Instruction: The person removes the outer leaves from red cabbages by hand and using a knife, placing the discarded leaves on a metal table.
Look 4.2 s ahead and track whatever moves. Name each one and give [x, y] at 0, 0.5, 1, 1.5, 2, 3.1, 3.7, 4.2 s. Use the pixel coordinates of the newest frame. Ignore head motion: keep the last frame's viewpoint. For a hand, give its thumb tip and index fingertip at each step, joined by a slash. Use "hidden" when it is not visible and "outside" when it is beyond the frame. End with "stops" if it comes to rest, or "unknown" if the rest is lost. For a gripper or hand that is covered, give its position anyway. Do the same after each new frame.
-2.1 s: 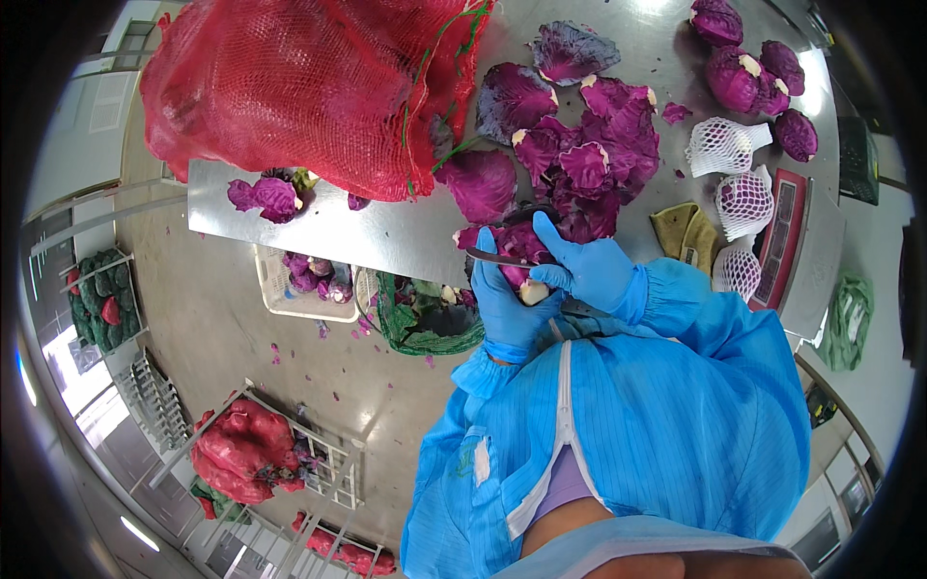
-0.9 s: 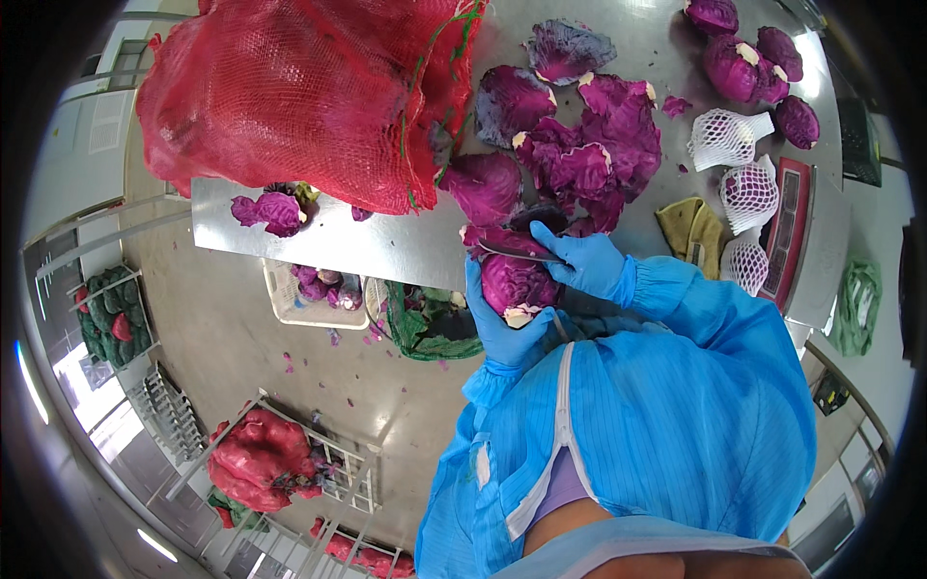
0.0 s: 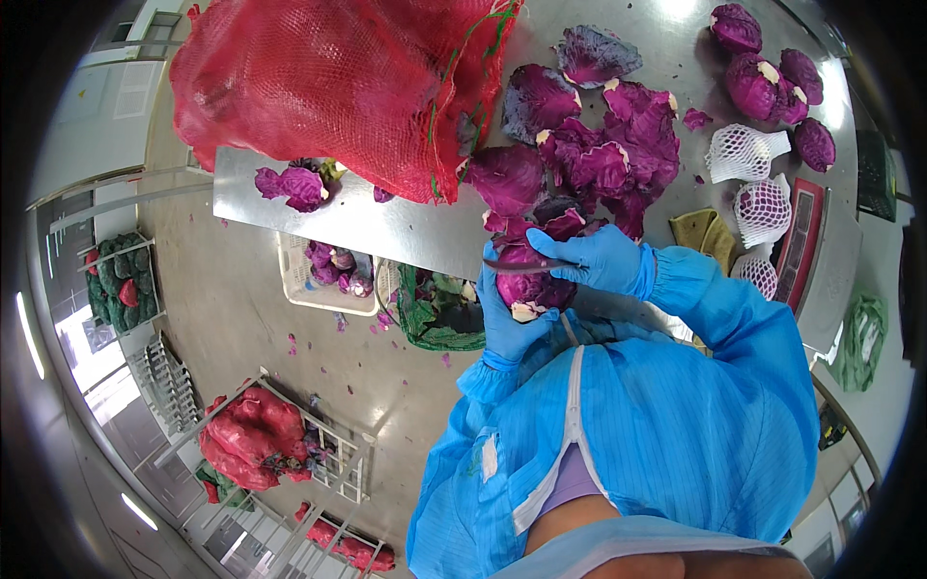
red cabbage head: [530, 281] [527, 278] [534, 281] [519, 288] [508, 268] [508, 245] stops
curved knife: [527, 268] [528, 305] [548, 116] [517, 262] [534, 216] [506, 242] [507, 237] [506, 202]
left hand: [557, 314]/[492, 253] [557, 312]/[488, 258] [559, 316]/[483, 268] [546, 311]/[468, 283] [504, 289]/[467, 276] [537, 276]/[468, 227] [550, 268]/[473, 224] [546, 277]/[468, 230]
right hand: [556, 275]/[532, 235] [561, 278]/[529, 242] [558, 150]/[565, 141] [541, 282]/[539, 239] [547, 267]/[553, 194] [530, 262]/[530, 201] [538, 252]/[529, 197] [519, 217]/[523, 187]

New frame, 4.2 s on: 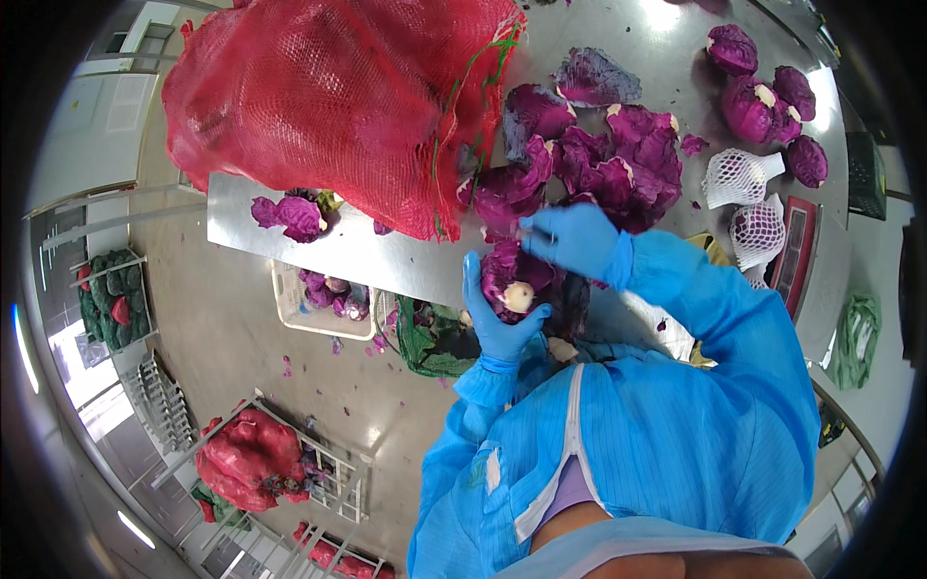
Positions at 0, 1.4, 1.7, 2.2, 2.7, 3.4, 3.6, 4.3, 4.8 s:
red cabbage head: [516, 278] [499, 299] [497, 300] [508, 293] [512, 292] [519, 291] [531, 294] [544, 305] [551, 309]
curved knife: [510, 234] [541, 209] [533, 261] [505, 281] [526, 255] [510, 280] [518, 224] [542, 297] [551, 288]
left hand: [550, 308]/[472, 262] [507, 329]/[452, 292] [495, 326]/[454, 283] [510, 315]/[468, 265] [513, 315]/[473, 260] [524, 311]/[487, 254] [535, 321]/[502, 256] [566, 324]/[519, 268] [573, 326]/[527, 270]
right hand: [524, 249]/[526, 218] [553, 225]/[556, 234] [544, 283]/[532, 237] [538, 277]/[512, 247] [539, 271]/[517, 233] [546, 261]/[514, 231] [544, 233]/[532, 211] [557, 325]/[552, 294] [562, 321]/[571, 301]

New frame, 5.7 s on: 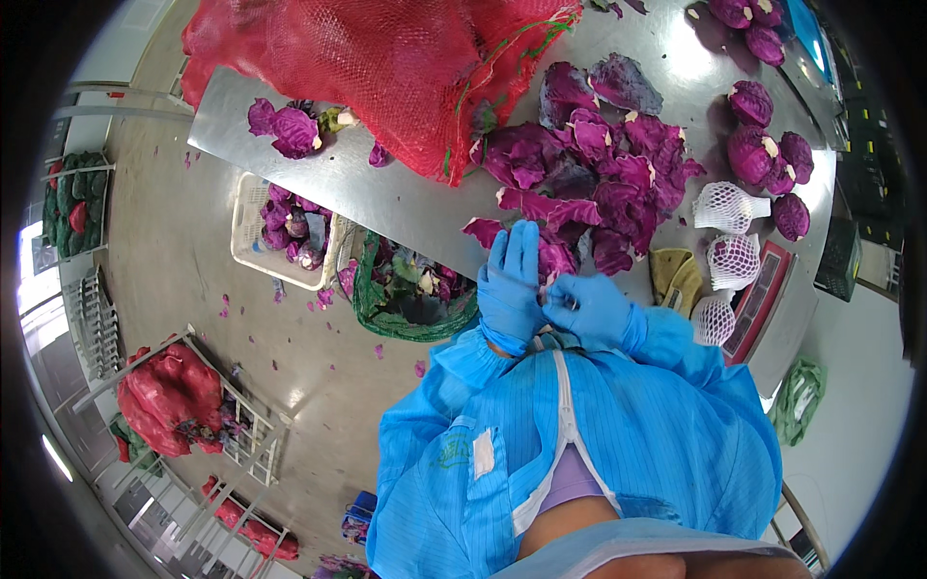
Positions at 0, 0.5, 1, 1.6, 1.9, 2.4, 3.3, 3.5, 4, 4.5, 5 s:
red cabbage head: [549, 271] [534, 275] [491, 283] [483, 272] [494, 271] [489, 272] [501, 280] [495, 269] [503, 251] [515, 253] [523, 255]
curved knife: [530, 287] [543, 230] [549, 173] [499, 240] [491, 257] [543, 211] [606, 202] [584, 242] [535, 229] [509, 266] [515, 249]
left hand: [554, 291]/[531, 226] [548, 300]/[507, 235] [498, 316]/[445, 261] [488, 292]/[457, 269] [527, 307]/[447, 250] [511, 309]/[471, 244] [516, 311]/[479, 266] [517, 304]/[460, 249] [531, 293]/[467, 222] [544, 287]/[477, 236] [553, 289]/[487, 232]
right hand: [547, 309]/[555, 301] [541, 261]/[535, 228] [558, 194]/[565, 194] [501, 280]/[514, 225] [511, 276]/[520, 230] [531, 247]/[520, 260] [581, 236]/[569, 240] [552, 269]/[581, 208] [538, 266]/[552, 212] [531, 287]/[550, 231] [548, 276]/[547, 222]

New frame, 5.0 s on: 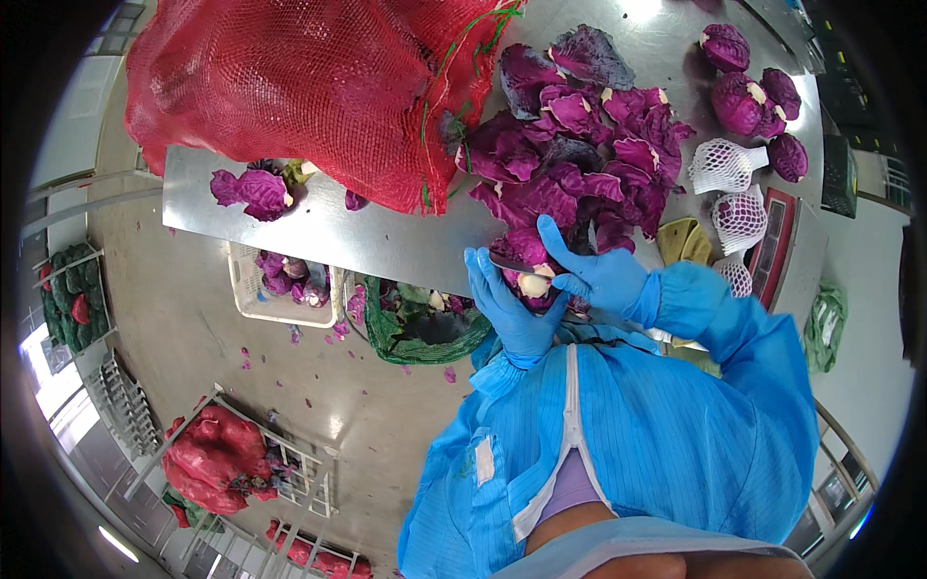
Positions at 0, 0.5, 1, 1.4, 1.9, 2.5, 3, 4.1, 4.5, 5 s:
red cabbage head: [526, 269] [519, 275] [507, 297] [517, 287] [524, 284] [528, 282] [535, 300] [513, 326] [513, 327] [497, 321]
curved knife: [517, 266] [527, 227] [574, 210] [507, 311] [514, 295] [518, 287] [510, 202] [525, 290] [524, 288] [570, 168]
left hand: [563, 294]/[484, 257] [556, 298]/[471, 265] [536, 337]/[456, 286] [552, 323]/[470, 271] [553, 306]/[485, 265] [566, 311]/[494, 267] [564, 330]/[501, 286] [539, 351]/[471, 303] [539, 347]/[470, 309] [479, 336]/[449, 309]
right hand: [556, 286]/[543, 230] [543, 248]/[541, 210] [561, 238]/[564, 189] [537, 331]/[543, 253] [541, 317]/[552, 238] [548, 302]/[534, 241] [539, 224]/[544, 214] [540, 314]/[535, 286] [543, 307]/[542, 292] [569, 201]/[573, 190]

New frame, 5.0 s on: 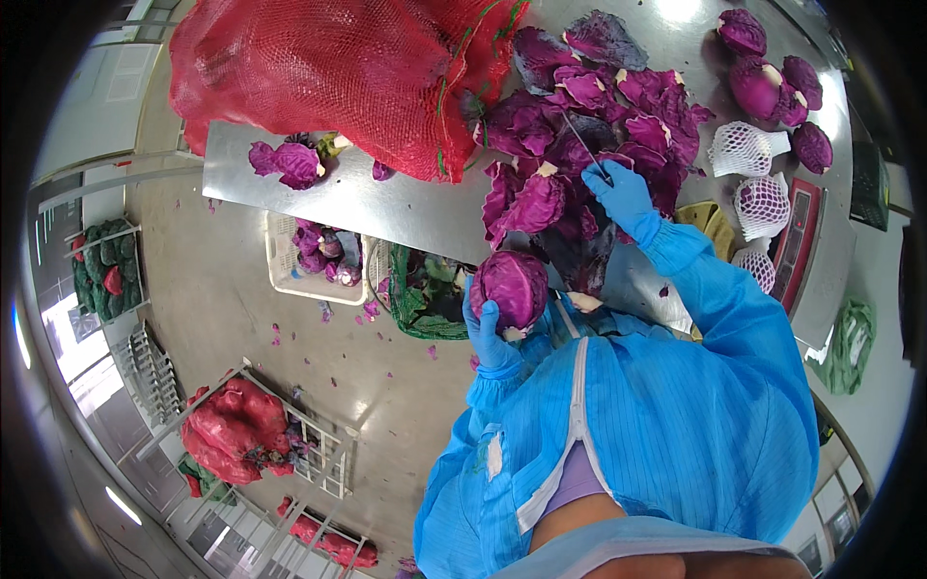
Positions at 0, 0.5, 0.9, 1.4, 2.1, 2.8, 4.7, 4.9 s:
red cabbage head: [510, 292] [515, 274] [494, 246] [493, 240] [521, 246] [475, 227] [535, 224] [534, 223]
curved knife: [587, 148] [525, 230] [532, 217] [539, 212] [529, 254] [552, 157] [536, 193] [557, 169]
left hand: [489, 304]/[465, 278] [476, 289]/[517, 268] [534, 269]/[440, 230] [513, 277]/[459, 206] [531, 270]/[484, 205] [464, 234]/[427, 221] [564, 251]/[492, 198] [566, 253]/[492, 201]
right hand: [585, 179]/[591, 170] [535, 288]/[528, 229] [529, 257]/[533, 249] [537, 250]/[537, 252] [571, 229]/[564, 209] [560, 226]/[565, 185] [568, 207]/[555, 193] [574, 191]/[563, 206]

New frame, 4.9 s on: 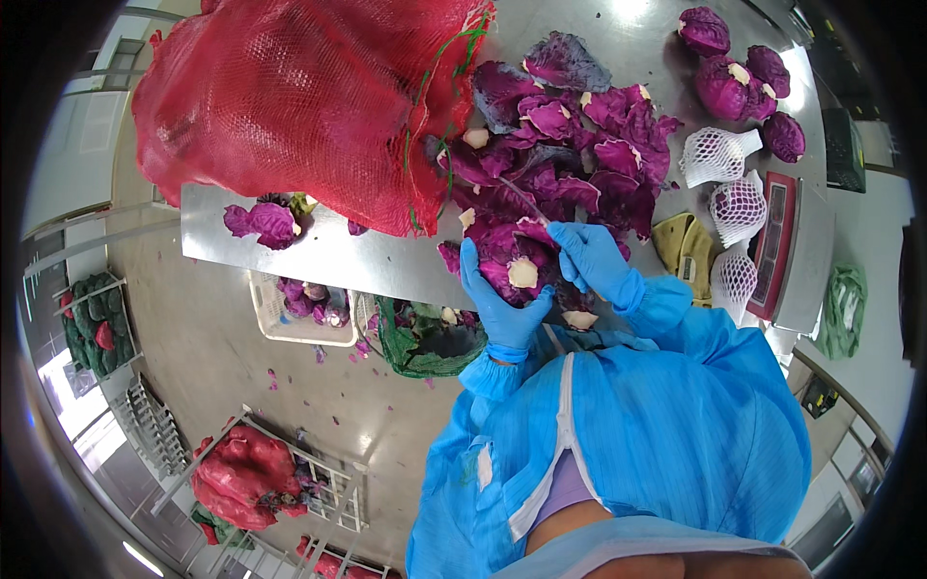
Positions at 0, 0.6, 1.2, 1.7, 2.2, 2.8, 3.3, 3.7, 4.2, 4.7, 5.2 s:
red cabbage head: [514, 265] [517, 277] [503, 276] [508, 276] [505, 268] [494, 280] [472, 285] [490, 282] [507, 272] [496, 284] [495, 284]
curved knife: [532, 207] [538, 149] [514, 245] [490, 246] [494, 235] [495, 237] [560, 176] [510, 240] [502, 279] [527, 250] [506, 244]
left hand: [548, 290]/[470, 248] [550, 289]/[481, 255] [538, 295]/[462, 251] [557, 304]/[481, 254] [542, 287]/[471, 249] [534, 295]/[453, 263] [501, 310]/[433, 265] [533, 306]/[443, 266] [539, 292]/[469, 251] [532, 319]/[454, 273] [521, 300]/[455, 270]
right hand: [550, 230]/[541, 242] [524, 189]/[523, 210] [521, 261]/[501, 223] [525, 268]/[523, 226] [523, 259]/[525, 233] [509, 275]/[507, 220] [550, 203]/[531, 204] [519, 268]/[515, 217] [532, 297]/[531, 227] [527, 274]/[521, 237] [518, 272]/[509, 231]

